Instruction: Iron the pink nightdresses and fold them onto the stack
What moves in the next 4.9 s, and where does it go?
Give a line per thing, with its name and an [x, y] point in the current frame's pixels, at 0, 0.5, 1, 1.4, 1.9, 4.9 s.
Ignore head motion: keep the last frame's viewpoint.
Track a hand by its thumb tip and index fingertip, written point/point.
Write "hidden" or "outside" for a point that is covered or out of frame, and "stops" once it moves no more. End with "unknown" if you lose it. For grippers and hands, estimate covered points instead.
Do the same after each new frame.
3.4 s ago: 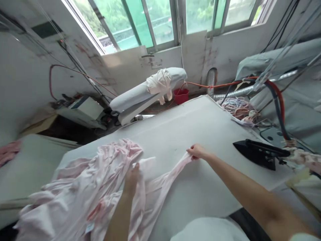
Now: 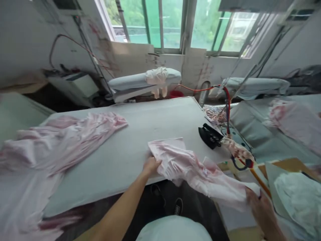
pink nightdress with lace heart: [201, 173] [163, 151] [149, 115] [152, 119] [157, 125] [137, 154]
left hand: [158, 159]/[155, 161] [56, 120]/[58, 116] [128, 121]/[129, 126] [123, 136]/[122, 139] [105, 161]/[103, 165] [55, 177]/[58, 178]

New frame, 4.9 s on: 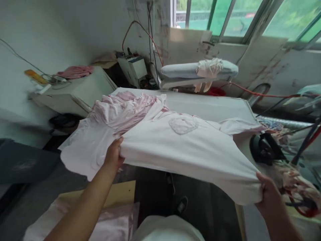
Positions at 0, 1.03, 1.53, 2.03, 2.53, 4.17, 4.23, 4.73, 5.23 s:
pink nightdress with lace heart: [186, 144] [173, 146] [178, 145] [185, 148] [183, 154] [190, 152] [190, 152] [194, 150] [190, 150]
black steam iron: [266, 149] [266, 149] [266, 149] [266, 149] [266, 149] [266, 149] [266, 149] [266, 148] [210, 151]
left hand: [125, 138]/[125, 139] [166, 120]/[166, 123] [185, 125]/[183, 130] [194, 127]/[193, 130] [193, 140]/[193, 141] [193, 132]/[190, 132] [193, 131]/[191, 132] [194, 129]/[192, 130] [193, 127]/[191, 129]
right hand: [252, 175]/[244, 173] [165, 124]/[166, 126] [191, 117]/[188, 117] [232, 142]/[234, 144] [222, 172]/[223, 177] [224, 141]/[228, 146] [224, 140]/[228, 145] [261, 130]/[266, 132] [203, 143]/[203, 144]

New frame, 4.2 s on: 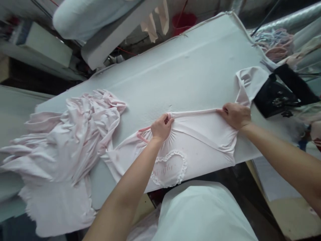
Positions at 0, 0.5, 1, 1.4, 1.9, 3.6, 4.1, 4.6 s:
pink nightdress with lace heart: [181, 147] [184, 146] [179, 149] [168, 155] [164, 158] [163, 156] [166, 156] [174, 156]
black steam iron: [281, 94] [280, 94] [206, 142] [176, 124] [157, 133] hidden [180, 115] [182, 125]
left hand: [172, 119]/[169, 121] [172, 115]/[170, 117] [170, 113]/[167, 116] [145, 120]/[148, 121] [136, 131]/[135, 134] [127, 165]/[121, 161] [115, 160]/[104, 162] [136, 133]/[131, 122]
right hand: [218, 109]/[223, 111] [274, 68]/[277, 65] [191, 140]/[191, 137] [162, 118]/[168, 116] [145, 133]/[154, 131] unknown

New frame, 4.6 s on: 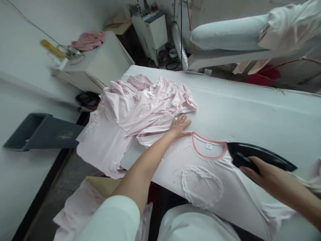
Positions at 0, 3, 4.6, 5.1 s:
pink nightdress with lace heart: [203, 175] outside hidden hidden
pink nightdress with lace heart: hidden hidden [136, 134] [174, 149]
black steam iron: [258, 164] hidden outside outside
right hand: [240, 162]/[242, 160] [148, 235]/[157, 232] [225, 91]/[221, 92] [277, 213]/[279, 214]

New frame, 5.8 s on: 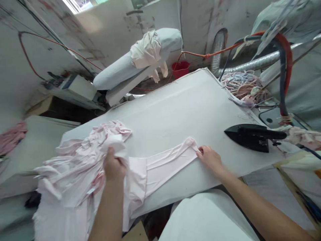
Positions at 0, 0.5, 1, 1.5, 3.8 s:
pink nightdress with lace heart: [131, 177] [131, 184] [150, 178] [140, 185] [161, 123]
black steam iron: [251, 137] [251, 137] [247, 140] [195, 156] [232, 134]
left hand: [112, 148]/[114, 145] [179, 135]/[179, 131] [143, 164]/[142, 161] [128, 173]/[130, 174] unknown
right hand: [199, 154]/[200, 154] [190, 136]/[191, 141] [241, 139]/[244, 137] [183, 147]/[188, 149] [206, 136]/[203, 133]

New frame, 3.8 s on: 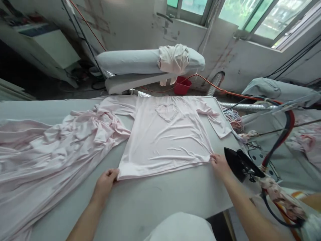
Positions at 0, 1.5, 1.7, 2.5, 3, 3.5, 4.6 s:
pink nightdress with lace heart: [168, 134] [180, 168] [175, 175] [169, 174] [163, 190] [165, 225] [169, 198]
black steam iron: [242, 165] [235, 181] [201, 215] [226, 163] [240, 162] stops
right hand: [216, 161]/[211, 157] [235, 184]/[232, 181] [193, 220]/[197, 211] [223, 156]/[226, 164] [219, 200]/[216, 199] [196, 212]/[194, 208] [193, 154]/[187, 150]

